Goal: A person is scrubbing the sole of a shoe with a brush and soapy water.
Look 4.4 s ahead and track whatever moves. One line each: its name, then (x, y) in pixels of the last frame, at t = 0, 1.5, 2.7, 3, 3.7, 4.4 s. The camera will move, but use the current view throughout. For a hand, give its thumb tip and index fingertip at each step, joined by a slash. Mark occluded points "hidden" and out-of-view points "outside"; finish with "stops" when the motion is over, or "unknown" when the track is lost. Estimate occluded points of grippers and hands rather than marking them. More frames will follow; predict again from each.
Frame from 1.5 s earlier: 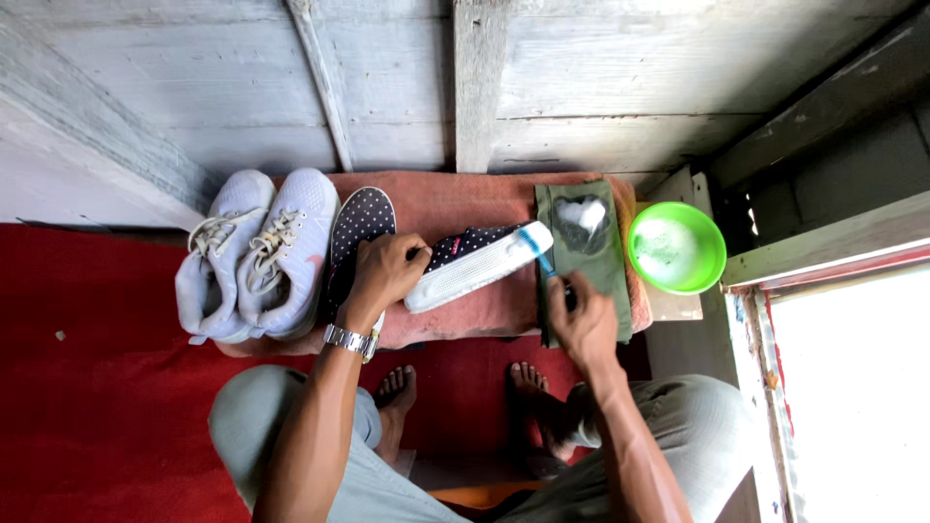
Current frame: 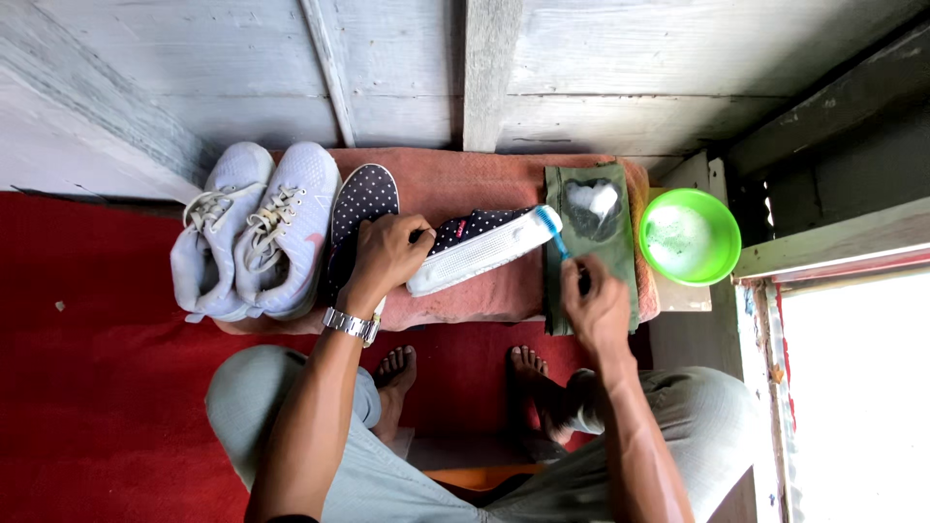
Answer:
blue and black toothbrush: (564, 250) (569, 246) (571, 244) (569, 245) (559, 249) (543, 252)

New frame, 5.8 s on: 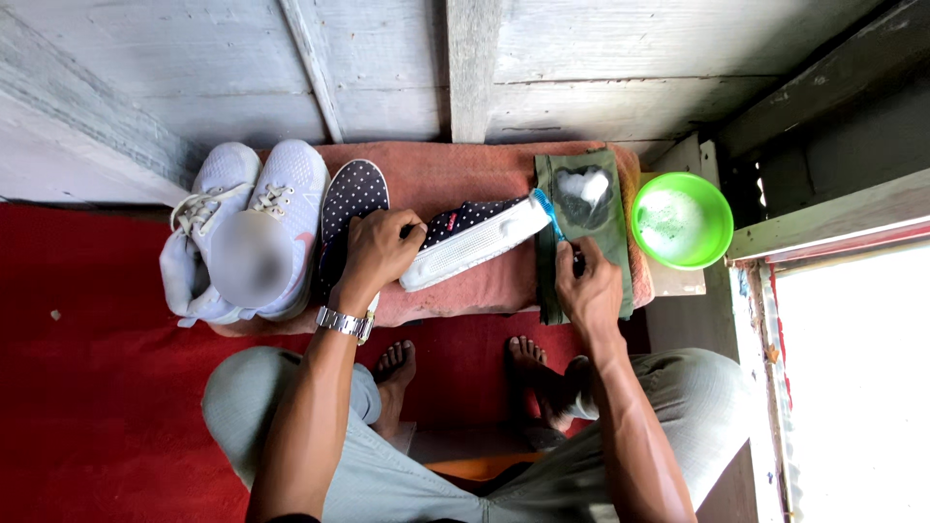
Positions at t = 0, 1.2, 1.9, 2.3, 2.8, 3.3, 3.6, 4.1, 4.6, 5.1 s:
blue and black toothbrush: (558, 231) (553, 232) (555, 236) (555, 233) (545, 237) (563, 228) (560, 229) (555, 233) (536, 241) (559, 232)
right hand: (560, 249)/(562, 254) (554, 251)/(557, 257) (560, 256)/(561, 262) (565, 249)/(562, 257) (550, 258)/(553, 263) (569, 248)/(567, 255) (566, 247)/(565, 254) (563, 250)/(562, 258) (543, 263)/(548, 270) (563, 251)/(563, 259)

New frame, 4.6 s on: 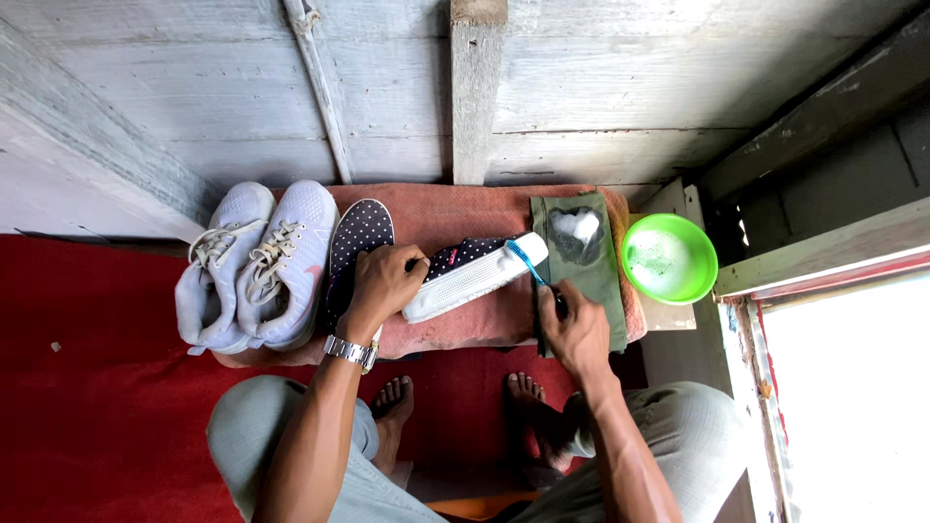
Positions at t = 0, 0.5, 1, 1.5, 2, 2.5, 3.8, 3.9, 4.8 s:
blue and black toothbrush: (535, 275) (556, 266) (545, 271) (538, 277) (558, 267) (540, 277) (544, 272) (554, 269) (544, 272)
right hand: (541, 295)/(546, 302) (560, 284)/(560, 293) (547, 290)/(551, 296) (543, 294)/(545, 301) (565, 282)/(564, 290) (542, 295)/(547, 300) (549, 291)/(552, 298) (565, 284)/(562, 294) (550, 288)/(550, 298)

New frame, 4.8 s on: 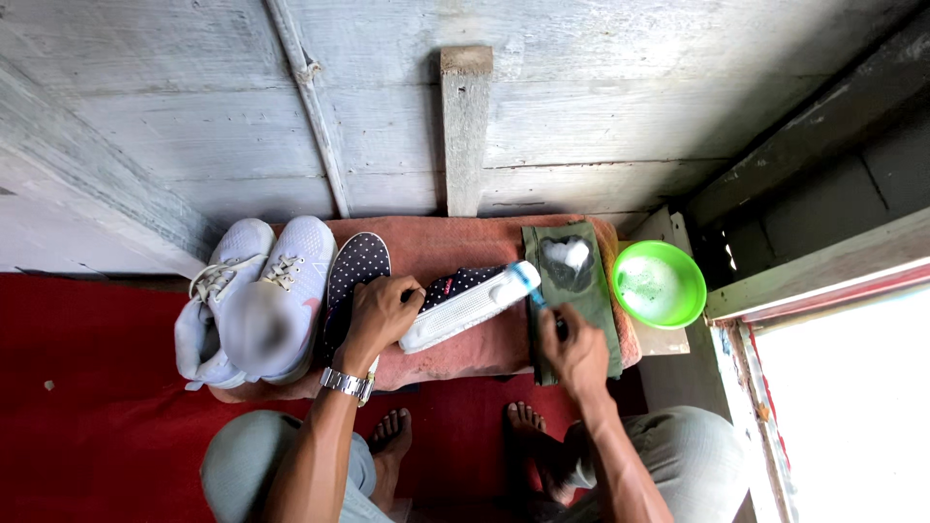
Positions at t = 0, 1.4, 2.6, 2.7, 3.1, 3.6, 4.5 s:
right hand: (544, 315)/(544, 325) (541, 321)/(542, 323) (557, 311)/(560, 320) (537, 324)/(541, 328) (538, 320)/(542, 324) (550, 314)/(555, 318) (558, 310)/(561, 315)

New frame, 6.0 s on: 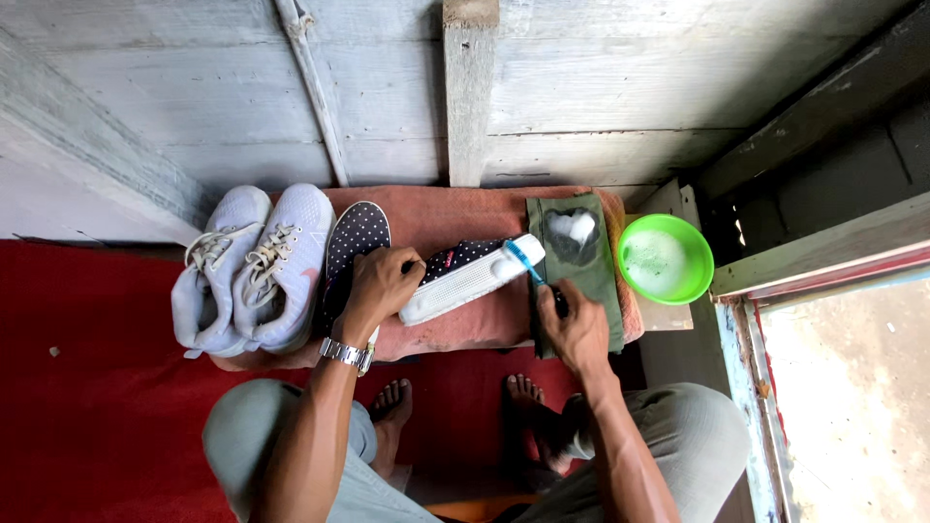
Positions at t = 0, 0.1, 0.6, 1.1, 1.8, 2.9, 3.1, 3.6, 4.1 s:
blue and black toothbrush: (535, 275) (552, 269) (532, 278) (553, 268) (541, 274) (547, 269) (528, 281) (543, 272) (538, 275)

